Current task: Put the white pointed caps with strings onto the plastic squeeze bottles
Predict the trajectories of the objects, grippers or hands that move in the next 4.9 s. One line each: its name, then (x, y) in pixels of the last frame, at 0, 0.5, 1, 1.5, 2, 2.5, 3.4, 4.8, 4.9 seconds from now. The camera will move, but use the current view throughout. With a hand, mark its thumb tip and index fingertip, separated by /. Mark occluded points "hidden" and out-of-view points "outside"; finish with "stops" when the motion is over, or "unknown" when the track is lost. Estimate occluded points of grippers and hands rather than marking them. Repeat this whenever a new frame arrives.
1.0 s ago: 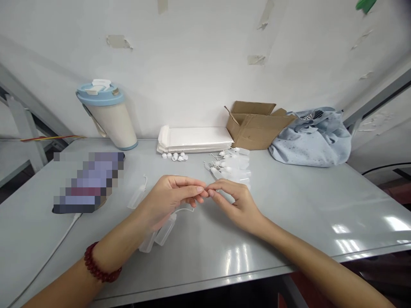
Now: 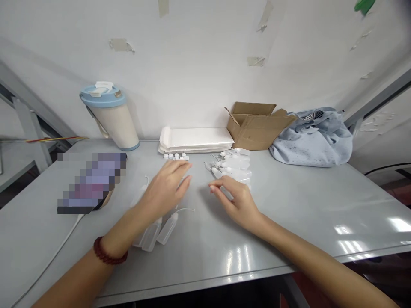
translucent squeeze bottle with string: (168, 229) (168, 229) (170, 230) (191, 218) hidden hidden (212, 190) stops
left hand: (192, 176)/(195, 166) (186, 172)/(187, 162) (185, 173)/(190, 168) (186, 180)/(194, 184) (198, 185)/(227, 180) (206, 199)/(233, 200) (197, 199)/(215, 192) (208, 190)/(208, 185) (207, 188)/(206, 186)
right hand: (214, 189)/(208, 192) (182, 262)/(167, 239) (177, 286)/(163, 259) (191, 236)/(186, 239) (196, 224)/(193, 223) (199, 213)/(196, 210) (213, 195)/(204, 194) (219, 200)/(200, 201) (219, 200)/(200, 203)

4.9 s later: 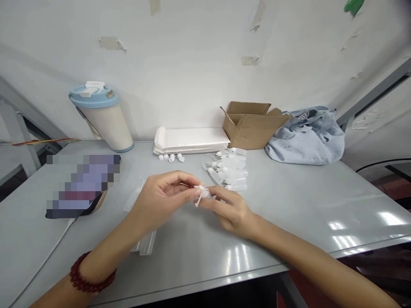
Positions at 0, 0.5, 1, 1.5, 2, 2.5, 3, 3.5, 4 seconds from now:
translucent squeeze bottle with string: (206, 194) (208, 207) (207, 204) (206, 196) (206, 193) (209, 194) (207, 195) (209, 197) (207, 193)
left hand: (202, 189)/(201, 187) (200, 191)/(198, 185) (201, 188)/(202, 199) (200, 189)/(200, 180) (203, 191)/(203, 180) (202, 188)/(199, 199) (207, 193)/(197, 212) stops
right hand: (215, 200)/(196, 204) (205, 198)/(201, 205) (205, 198)/(199, 191) (205, 202)/(195, 189) (208, 192)/(211, 188) (204, 201)/(205, 190) (210, 193)/(204, 196) (206, 185)/(212, 204) (208, 186)/(210, 202)

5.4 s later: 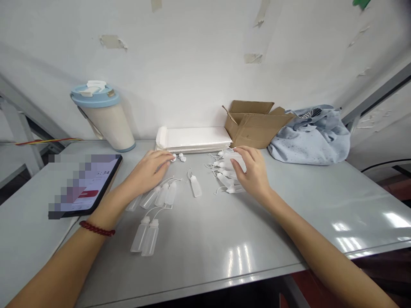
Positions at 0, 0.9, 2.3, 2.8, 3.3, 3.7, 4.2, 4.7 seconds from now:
translucent squeeze bottle with string: (150, 238) (150, 238) (181, 230) (196, 217) (201, 200) (205, 196) (201, 198) (201, 196)
small white pointed cap: hidden hidden (171, 170) (178, 170) (187, 183) (194, 197) (193, 186) (194, 188)
left hand: (170, 163)/(177, 160) (172, 163)/(177, 162) (172, 173)/(176, 169) (185, 172)/(184, 164) (192, 185)/(189, 178) (198, 198)/(196, 195) (194, 184)/(194, 182) (195, 185)/(195, 188)
right hand: (234, 160)/(231, 152) (166, 299)/(147, 260) (170, 257)/(177, 243) (191, 225)/(191, 222) (200, 208)/(201, 192) (205, 205)/(204, 195) (204, 208)/(198, 193) (205, 202)/(196, 190)

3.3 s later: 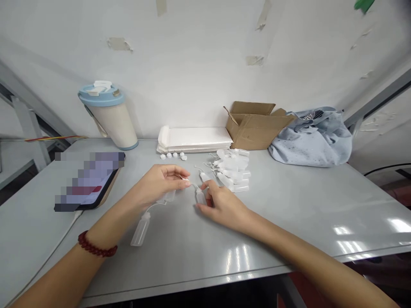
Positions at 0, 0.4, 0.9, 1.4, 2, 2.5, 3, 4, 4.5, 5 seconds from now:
translucent squeeze bottle with string: (200, 198) (204, 194) (199, 195) (199, 192) (200, 187) (203, 182) (204, 184) stops
small white pointed cap: (187, 181) (193, 195) (193, 183) (193, 185) (193, 183) (194, 180) (195, 183) stops
left hand: (192, 182)/(189, 177) (198, 196)/(196, 193) (194, 182)/(194, 180) (194, 183)/(194, 185) (194, 184)/(193, 184) (197, 178)/(194, 186) (199, 186)/(199, 181) (200, 184)/(197, 196) (201, 187)/(192, 203) (200, 184)/(194, 202)
right hand: (199, 206)/(200, 191) (204, 203)/(203, 194) (202, 206)/(197, 191) (204, 200)/(195, 188) (207, 194)/(196, 181) (208, 187)/(201, 180) (209, 185)/(205, 183) (209, 184)/(207, 183) (208, 184)/(206, 189) (209, 184)/(203, 184)

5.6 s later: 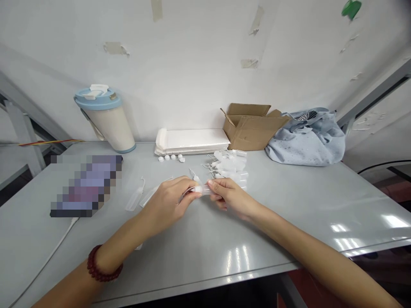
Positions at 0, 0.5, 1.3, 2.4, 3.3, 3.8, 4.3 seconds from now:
translucent squeeze bottle with string: (205, 190) (204, 185) (207, 192) (195, 188) stops
translucent squeeze bottle with string: (138, 247) (138, 247) (138, 247) (138, 247) (151, 238) (191, 220) (201, 205)
small white pointed cap: (198, 189) (196, 186) (199, 191) (192, 180) stops
small white pointed cap: hidden hidden hidden hidden (178, 158) (180, 170) (187, 179)
left hand: (200, 191)/(199, 195) (199, 186)/(190, 202) (201, 192)/(202, 203) (182, 164)/(188, 163) (178, 167)/(185, 166) (181, 173)/(182, 167) (191, 178)/(189, 181)
right hand: (205, 179)/(218, 194) (205, 182)/(204, 195) (206, 181)/(211, 199) (170, 252)/(159, 229) (161, 250)/(149, 253) (192, 228)/(196, 228) (198, 210)/(204, 204)

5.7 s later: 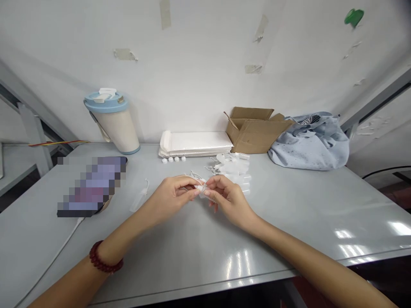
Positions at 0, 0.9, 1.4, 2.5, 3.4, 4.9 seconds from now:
translucent squeeze bottle with string: (207, 192) (213, 202) (210, 186) (211, 187) (208, 189) (217, 179)
small white pointed cap: (200, 188) (203, 196) (200, 185) (202, 186) (202, 188) hidden
left hand: (202, 190)/(205, 189) (206, 196)/(210, 201) (201, 184)/(199, 197) (202, 185)/(199, 202) (203, 190)/(202, 202) (165, 163)/(169, 160)
right hand: (205, 191)/(206, 187) (208, 185)/(210, 188) (208, 191)/(204, 184) (210, 187)/(206, 186) (212, 184)/(210, 193) (217, 181)/(214, 184)

